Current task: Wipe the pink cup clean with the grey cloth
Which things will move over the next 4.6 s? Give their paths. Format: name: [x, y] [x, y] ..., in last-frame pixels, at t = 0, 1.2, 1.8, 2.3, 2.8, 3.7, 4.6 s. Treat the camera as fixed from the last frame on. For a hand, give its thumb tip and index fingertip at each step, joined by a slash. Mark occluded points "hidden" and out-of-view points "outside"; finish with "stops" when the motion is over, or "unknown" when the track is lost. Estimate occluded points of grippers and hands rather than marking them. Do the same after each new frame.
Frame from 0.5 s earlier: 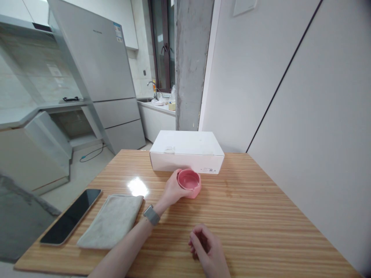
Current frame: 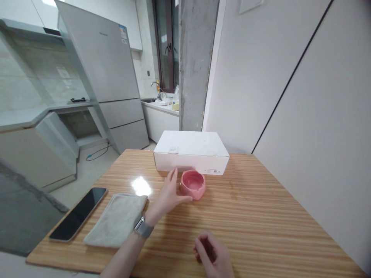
pink faceted cup: [193, 185] [193, 185] [194, 184] [195, 182] [194, 196] [192, 201] [194, 194]
grey cloth: [117, 220] [198, 236] [236, 188] [211, 171] [196, 176] [199, 187] [198, 184]
left hand: [190, 198]/[179, 170] [200, 231]/[200, 218] [199, 199]/[192, 172] [185, 170]/[194, 168] [187, 177]/[196, 180] [184, 176]/[196, 190] [191, 184]/[192, 182]
right hand: [195, 238]/[195, 249] [209, 230]/[200, 232] [237, 183]/[234, 182] [211, 168]/[205, 166] [203, 183]/[195, 175] [201, 196]/[204, 207] [196, 191]/[198, 200]

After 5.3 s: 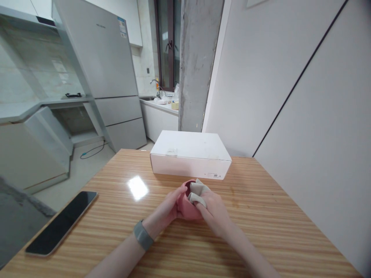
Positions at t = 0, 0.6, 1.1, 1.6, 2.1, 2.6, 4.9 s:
pink faceted cup: [191, 202] [189, 209] [185, 206] [188, 196] [185, 210] hidden [187, 202]
grey cloth: [199, 193] [198, 200] [195, 200] [199, 196] [198, 206] [200, 195] [199, 200]
left hand: [187, 187]/[192, 187] [186, 183]/[196, 188] [183, 181]/[191, 184] [182, 181]/[194, 180] [186, 187]/[193, 191] unknown
right hand: [195, 200]/[195, 209] [197, 214]/[199, 222] [188, 215]/[192, 223] [193, 213]/[193, 218] [195, 229]/[199, 231] [197, 211]/[197, 216] [193, 218]/[197, 221]

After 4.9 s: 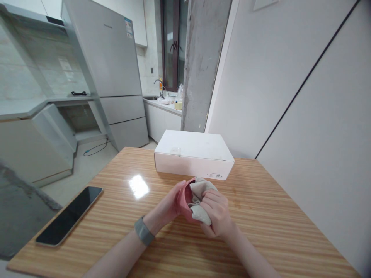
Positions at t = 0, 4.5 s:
pink faceted cup: [190, 201] [187, 186]
grey cloth: [202, 199] [224, 182]
left hand: [187, 182]/[198, 182] [179, 175]/[183, 179]
right hand: [197, 216]/[200, 219] [238, 174]/[231, 171]

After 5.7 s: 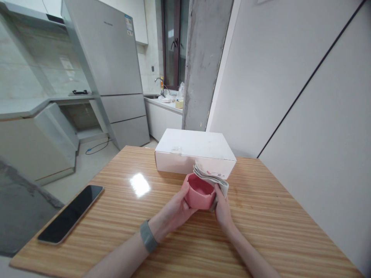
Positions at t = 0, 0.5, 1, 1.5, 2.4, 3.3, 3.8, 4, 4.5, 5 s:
left hand: [189, 182]/[199, 177] [193, 192]/[201, 192] [196, 201]/[202, 193] [191, 185]/[201, 188] [196, 193]/[201, 185] [198, 195]/[197, 185] [190, 184]/[199, 184] [191, 187]/[195, 181] [194, 195]/[196, 179] [193, 191]/[186, 174]
right hand: [215, 182]/[208, 178] [219, 179]/[211, 178] [217, 180]/[210, 175] [215, 181]/[211, 174] [213, 183]/[211, 173] [218, 178]/[208, 175] [220, 178]/[210, 176] [224, 178]/[211, 175] [220, 178]/[210, 177] [213, 185]/[207, 179]

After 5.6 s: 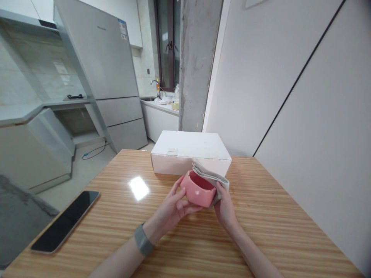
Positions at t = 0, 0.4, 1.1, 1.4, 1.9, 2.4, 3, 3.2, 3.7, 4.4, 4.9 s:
pink faceted cup: [199, 190] [197, 192] [193, 191] [197, 192] [195, 196] [190, 190] [196, 194] [195, 197] [191, 190] [195, 193] [193, 194]
grey cloth: [213, 178] [211, 177] [206, 180] [210, 179] [208, 180] [203, 180] [210, 180] stops
left hand: [186, 188]/[187, 176] [187, 193]/[190, 179] [195, 201]/[183, 179] [188, 193]/[184, 179] [190, 198]/[190, 182] [189, 192]/[183, 177] [187, 189]/[192, 179] [187, 195]/[192, 181] [192, 197]/[184, 173] [185, 188]/[185, 174] [186, 194]/[188, 175]
right hand: [215, 180]/[208, 175] [215, 182]/[210, 176] [208, 185]/[205, 179] [215, 178]/[207, 175] [212, 180]/[200, 180] [205, 185]/[204, 175] [214, 182]/[205, 176] [213, 183]/[203, 178] [207, 185]/[204, 175] [210, 182]/[205, 175] [209, 184]/[202, 177]

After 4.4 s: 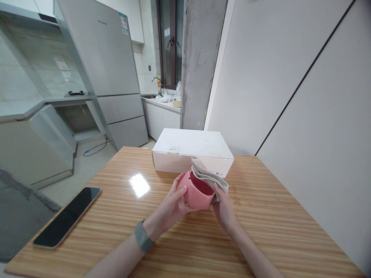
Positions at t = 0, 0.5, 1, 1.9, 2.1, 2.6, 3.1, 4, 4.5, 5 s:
pink faceted cup: [197, 192] [195, 193] [194, 189] [193, 188] [193, 188] [193, 188] [191, 186] [195, 187] [189, 185] [196, 181]
grey cloth: [211, 177] [210, 177] [208, 177] [210, 176] [209, 177] [212, 184] [212, 183] [215, 184] [211, 187] [213, 187]

